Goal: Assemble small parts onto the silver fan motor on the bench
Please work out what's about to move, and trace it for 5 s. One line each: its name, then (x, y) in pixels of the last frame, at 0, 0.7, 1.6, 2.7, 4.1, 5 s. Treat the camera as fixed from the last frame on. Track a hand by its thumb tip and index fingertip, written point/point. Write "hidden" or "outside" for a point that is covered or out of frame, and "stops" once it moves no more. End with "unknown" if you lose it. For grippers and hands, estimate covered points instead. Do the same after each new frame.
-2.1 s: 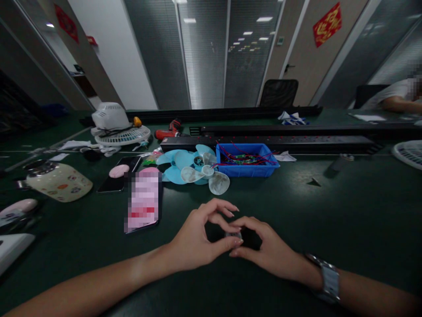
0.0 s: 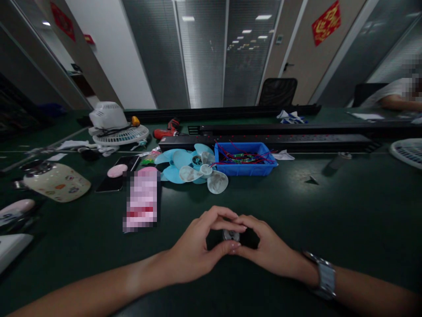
left hand: (237, 245)/(239, 220) (235, 238)/(227, 231) (220, 226)/(219, 215) (234, 234)/(235, 230) (236, 236)/(235, 222) (202, 235)/(207, 217)

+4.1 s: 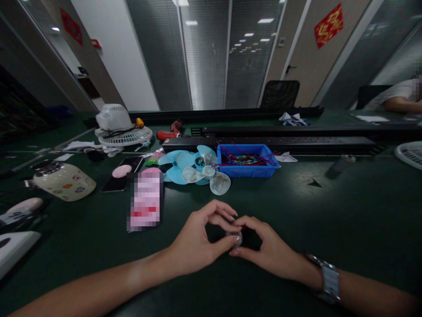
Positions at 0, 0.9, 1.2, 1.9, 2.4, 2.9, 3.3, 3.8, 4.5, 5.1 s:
left hand: (239, 237)/(237, 223) (204, 236)/(210, 218) (213, 225)/(215, 218) (237, 237)/(236, 232) (239, 239)/(243, 221) (207, 233)/(207, 217) (221, 224)/(219, 214) (240, 237)/(234, 230) (236, 239)/(243, 224) (225, 226)/(220, 224)

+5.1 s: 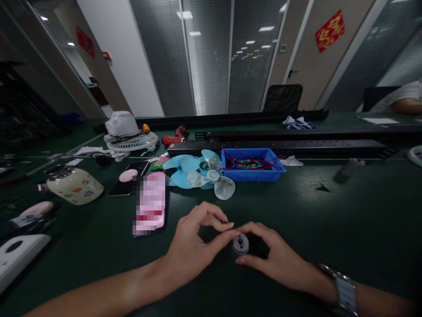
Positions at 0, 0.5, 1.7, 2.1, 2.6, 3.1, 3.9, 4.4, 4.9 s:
small silver cylindrical fan motor: (241, 244) (240, 244) (242, 246) (240, 245) (240, 244) (235, 241) outside outside outside
left hand: (232, 232)/(226, 230) (209, 238)/(216, 229) (246, 244)/(241, 233) (237, 230)/(230, 223) (212, 240)/(212, 229) (215, 235)/(211, 227) outside outside outside
right hand: (237, 263)/(233, 239) (237, 263)/(232, 237) (237, 263)/(235, 240) (237, 263)/(234, 240) (237, 262)/(232, 235) (233, 258)/(230, 235) outside outside/(220, 311) outside/(223, 305)

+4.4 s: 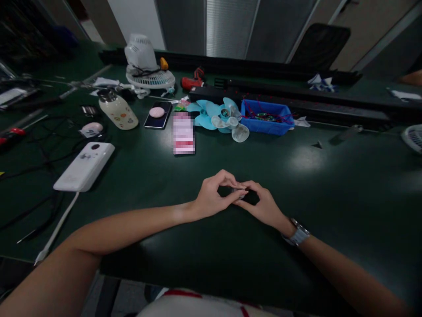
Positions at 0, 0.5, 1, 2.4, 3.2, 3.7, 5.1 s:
small silver cylindrical fan motor: (240, 194) (239, 193) (238, 195) (232, 190) (235, 186) (235, 187) (237, 183)
left hand: (244, 195)/(236, 187) (242, 192)/(238, 184) (241, 194)/(241, 187) (236, 186)/(234, 182) (220, 172)/(211, 166) (207, 179)/(211, 173) (237, 194)/(239, 169)
right hand: (234, 202)/(235, 189) (236, 199)/(236, 188) (237, 201)/(237, 189) (231, 196)/(231, 185) (232, 194)/(232, 181) (232, 195)/(231, 181) (247, 187)/(242, 173)

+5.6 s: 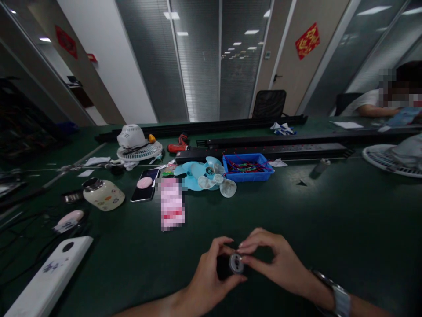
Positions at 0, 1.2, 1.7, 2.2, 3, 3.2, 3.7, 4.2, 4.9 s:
left hand: (245, 279)/(234, 243) (241, 277)/(241, 257) (244, 277)/(241, 255) (241, 276)/(241, 258) (246, 284)/(242, 257) (246, 285)/(242, 258) (247, 287)/(245, 257) (247, 286)/(244, 256) (247, 285)/(241, 261)
right hand: (244, 258)/(243, 253) (240, 262)/(237, 265) (237, 270)/(234, 267) (238, 270)/(236, 271) (234, 268)/(238, 262) (233, 265)/(241, 264) (268, 255)/(268, 252) (252, 262)/(250, 268) (239, 266)/(236, 271)

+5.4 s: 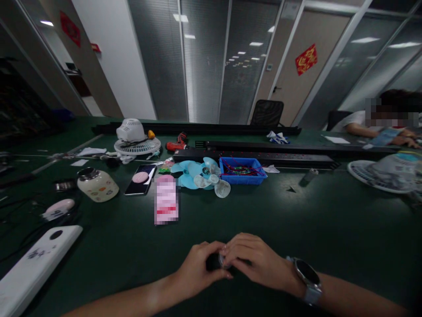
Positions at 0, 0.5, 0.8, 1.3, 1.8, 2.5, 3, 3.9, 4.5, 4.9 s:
right hand: (227, 264)/(222, 268) (224, 261)/(225, 257) (260, 254)/(259, 246) (252, 259)/(252, 254) (226, 263)/(225, 262) (225, 261)/(225, 259) (228, 255)/(227, 258) (247, 256)/(246, 252) (225, 259)/(228, 258) (224, 261)/(226, 258)

